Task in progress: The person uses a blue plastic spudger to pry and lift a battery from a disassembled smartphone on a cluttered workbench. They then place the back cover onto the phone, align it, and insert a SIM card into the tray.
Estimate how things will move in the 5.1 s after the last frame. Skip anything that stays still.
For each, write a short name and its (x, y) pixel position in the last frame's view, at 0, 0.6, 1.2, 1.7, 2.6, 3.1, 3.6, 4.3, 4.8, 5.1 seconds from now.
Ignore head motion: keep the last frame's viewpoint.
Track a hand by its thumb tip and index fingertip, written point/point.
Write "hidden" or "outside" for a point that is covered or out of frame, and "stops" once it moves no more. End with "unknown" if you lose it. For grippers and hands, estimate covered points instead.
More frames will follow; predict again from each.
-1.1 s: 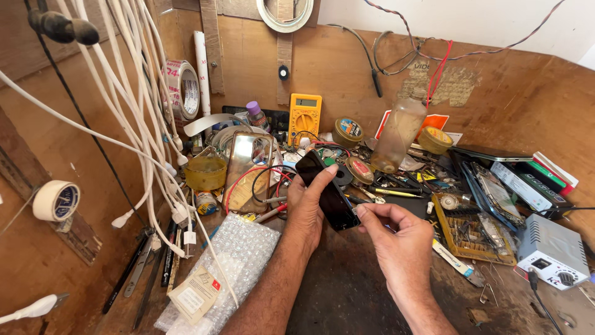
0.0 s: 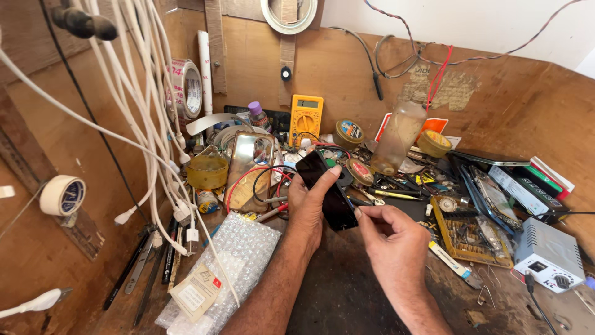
black smartphone: (326, 191) (324, 190) (325, 191) (324, 191) (326, 192) (324, 194) (340, 208) (337, 207) (335, 203) (333, 200)
left hand: (335, 170)/(326, 157) (330, 167)/(324, 158) (328, 169)/(324, 163) (330, 170)/(324, 162) (329, 171)/(327, 166) (331, 172)/(326, 166) (329, 173)/(344, 171) (340, 176)/(342, 177) (338, 176)/(338, 174) (342, 171)/(339, 171)
right hand: (361, 214)/(362, 207) (355, 225)/(357, 207) (357, 226)/(361, 206) (353, 227)/(354, 211) (352, 230)/(353, 214) (353, 235)/(351, 204) (340, 243)/(364, 203) (345, 240)/(354, 211) (352, 234)/(357, 210) (352, 233)/(356, 209)

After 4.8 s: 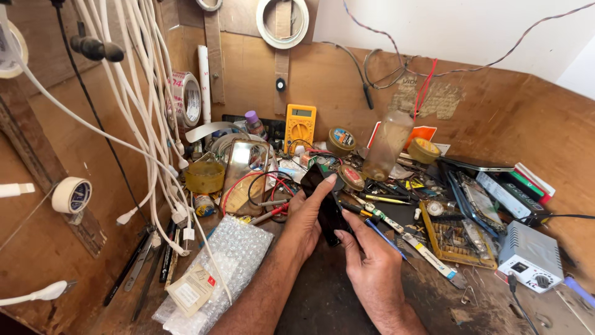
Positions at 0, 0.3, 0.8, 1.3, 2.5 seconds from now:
black smartphone: (326, 205) (325, 202) (338, 206) (357, 201) (391, 212)
left hand: (330, 180)/(331, 178) (333, 175)/(331, 175) (327, 180)/(328, 179) (331, 187)/(326, 183) (346, 208)/(353, 204)
right hand: (341, 234)/(347, 212) (342, 233)/(346, 211) (359, 228)/(364, 219) (378, 218)/(380, 212) (398, 208)/(399, 210)

